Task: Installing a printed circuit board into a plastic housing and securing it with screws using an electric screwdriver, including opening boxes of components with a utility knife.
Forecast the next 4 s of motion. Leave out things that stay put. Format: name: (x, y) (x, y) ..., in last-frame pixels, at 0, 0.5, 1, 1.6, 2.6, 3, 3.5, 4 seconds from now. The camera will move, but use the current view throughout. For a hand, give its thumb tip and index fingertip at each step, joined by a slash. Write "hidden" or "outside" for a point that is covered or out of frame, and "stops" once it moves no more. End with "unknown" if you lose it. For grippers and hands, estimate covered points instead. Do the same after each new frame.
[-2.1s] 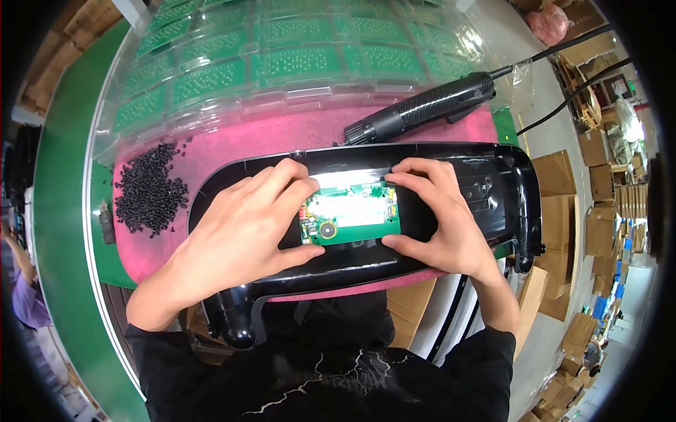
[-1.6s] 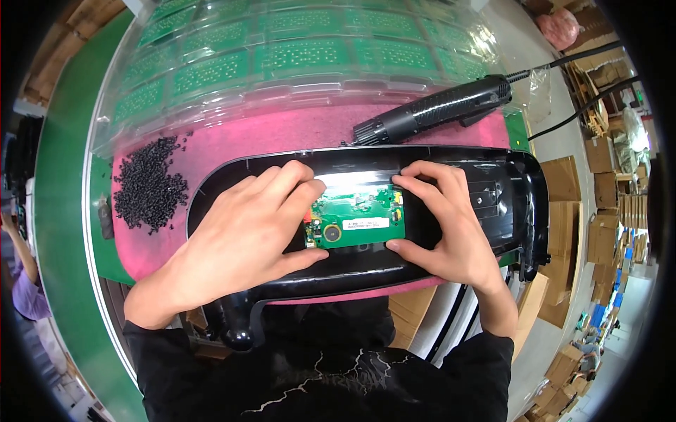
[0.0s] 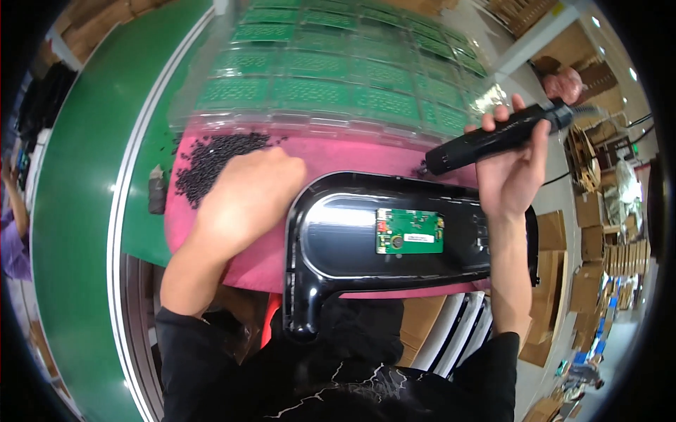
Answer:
black electric screwdriver: (496, 138) (529, 237) (532, 252) (533, 218) (524, 188) (530, 199) (538, 241) (545, 256)
left hand: (282, 182)/(281, 179) (403, 240)/(396, 221) (401, 241)/(409, 217) (391, 246)/(396, 235) (377, 244)/(386, 230) (384, 244)/(387, 233) (397, 229)/(400, 218) (438, 266)/(452, 231)
right hand: (544, 126)/(513, 101) (615, 264)/(594, 208) (598, 304)/(576, 232) (584, 236)/(532, 189) (563, 189)/(509, 160) (583, 202)/(527, 165) (601, 272)/(570, 218) (609, 285)/(588, 239)

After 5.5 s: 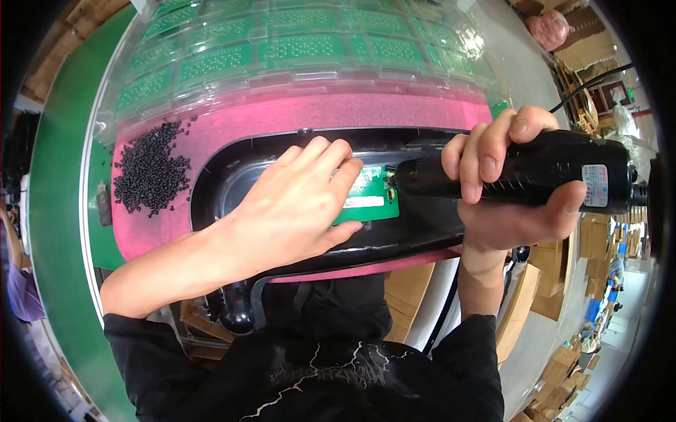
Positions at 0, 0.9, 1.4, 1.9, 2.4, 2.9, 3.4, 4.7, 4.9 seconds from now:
black electric screwdriver: (512, 171) (513, 144) (523, 172) (510, 227) (499, 266) (513, 262) (486, 264) (374, 136) (447, 196)
left hand: (344, 223)/(355, 167) (322, 229)/(323, 179) (328, 219)/(329, 173) (336, 245)/(338, 220) (326, 206)/(330, 195) (327, 200)/(328, 184) (326, 211)/(320, 190) (297, 177)/(286, 159) (304, 192)/(303, 171)
right hand: (601, 199)/(518, 119) (529, 181)/(459, 122) (625, 217)/(538, 123) unknown

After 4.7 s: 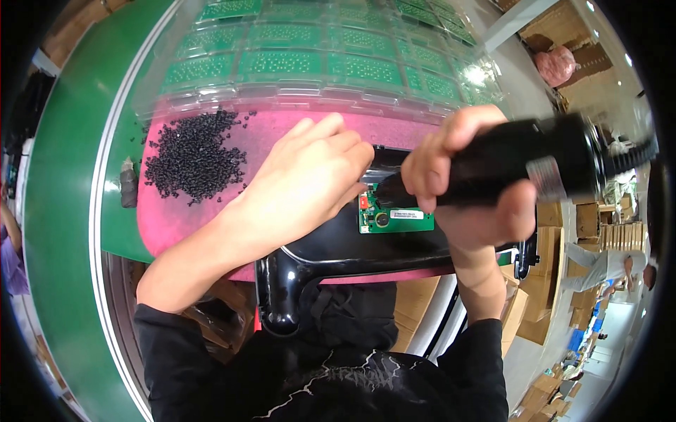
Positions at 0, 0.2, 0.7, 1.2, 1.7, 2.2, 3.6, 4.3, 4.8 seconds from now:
black plastic housing: (396, 219) (396, 219) (396, 219) (396, 219) (396, 219) (396, 219) (396, 219) (389, 235) (406, 188)
green circuit board: (396, 211) (396, 211) (396, 211) (396, 211) (396, 211) (396, 211) (396, 211) (398, 226) (299, 238)
black electric screwdriver: (491, 167) (513, 208) (522, 240) (498, 224) (498, 228) (495, 241) (539, 223) (521, 192) (507, 165)
left hand: (360, 186)/(355, 169) (362, 200)/(365, 181) (385, 222)/(390, 209) (379, 170)/(370, 164) (382, 174)/(374, 167) (380, 180)/(375, 167) (345, 151)/(356, 130) (341, 177)/(343, 159) (163, 228)/(180, 193)
right hand: (541, 199)/(447, 134) (604, 263)/(552, 178) (614, 292)/(590, 218) (570, 281)/(500, 198) (562, 319)/(495, 205) (519, 345)/(454, 222) (589, 251)/(531, 193) (572, 173)/(534, 157) (585, 283)/(595, 274)

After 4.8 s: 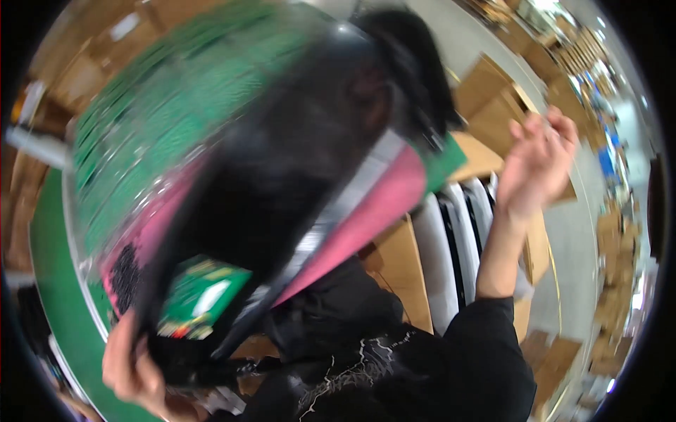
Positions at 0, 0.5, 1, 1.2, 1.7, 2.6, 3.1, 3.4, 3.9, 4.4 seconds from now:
black plastic housing: (269, 200) hidden hidden hidden (112, 402) stops
green circuit board: (203, 299) hidden hidden hidden (118, 408) stops
black electric screwdriver: (335, 104) (313, 95) stops
black plastic housing: hidden (452, 241) (485, 248) (534, 231) (371, 212) (305, 221) (295, 226) stops
green circuit board: hidden hidden hidden hidden hidden (212, 21) (235, 201) (252, 218) (247, 219) (268, 244)
left hand: (133, 335)/(125, 313) (103, 404)/(96, 388) (91, 367)/(82, 371) (101, 370)/(88, 365) (268, 243)/(238, 186) (209, 232)/(204, 213) (205, 235)/(169, 188) (229, 259)/(194, 202) (223, 263)/(203, 206) (241, 287)/(232, 231)
right hand: (551, 139)/(557, 120) (454, 242)/(467, 230) (502, 257)/(511, 239) (564, 244)/(572, 232) (412, 166)/(398, 153) (237, 20)/(216, 12) (248, 162)/(215, 140) (262, 161)/(235, 146) (279, 175)/(261, 163) (327, 243)/(296, 197)

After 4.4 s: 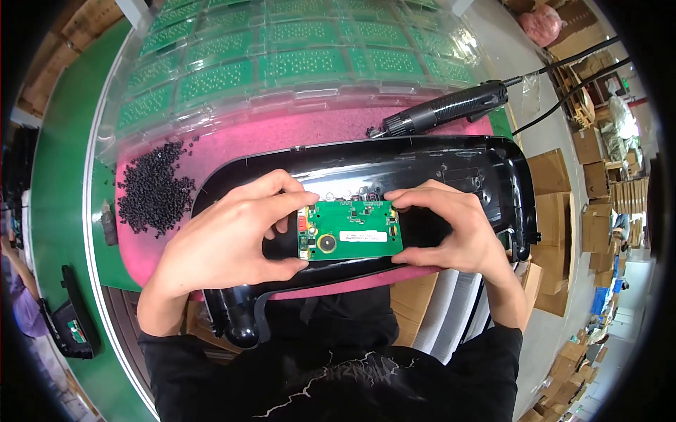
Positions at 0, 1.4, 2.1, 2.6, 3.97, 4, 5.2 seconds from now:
black electric screwdriver: (444, 110) (444, 110) (439, 83) (470, 161) (493, 247) (492, 247) (491, 146)
green circuit board: (351, 229) (345, 205) stops
left hand: (296, 261)/(320, 197) (299, 249)/(310, 182) (305, 240)/(302, 174) (326, 237)/(321, 196) (316, 229)/(312, 214) stops
right hand: (403, 254)/(402, 197) (395, 230)/(393, 171) (465, 52)/(478, 44) (592, 113)/(531, 80) (611, 283)/(597, 224) (609, 286)/(594, 226) (474, 114)/(456, 100)

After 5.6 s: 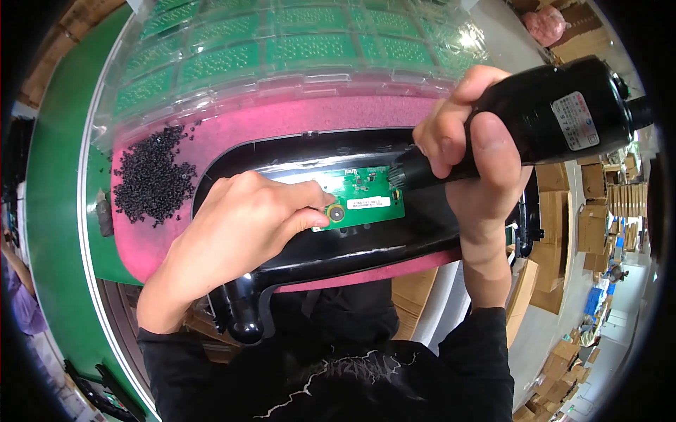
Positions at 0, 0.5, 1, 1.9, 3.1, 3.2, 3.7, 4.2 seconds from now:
black electric screwdriver: (512, 124) (514, 262) (514, 278) (456, 162) (504, 197) (510, 204) (511, 232) (431, 239)
left hand: (319, 221)/(308, 210) (335, 236)/(336, 214) (334, 233)/(335, 212) (309, 157)/(290, 165) (329, 202)/(330, 187) (329, 203)/(330, 188) (312, 177)/(318, 172) (305, 159)/(296, 159)
right hand: (481, 122)/(455, 91) (614, 334)/(620, 255) (594, 365)/(615, 276) (471, 158)/(425, 104) (629, 200)/(576, 125) (640, 210)/(594, 134) (602, 246)/(526, 148) (408, 285)/(397, 184)

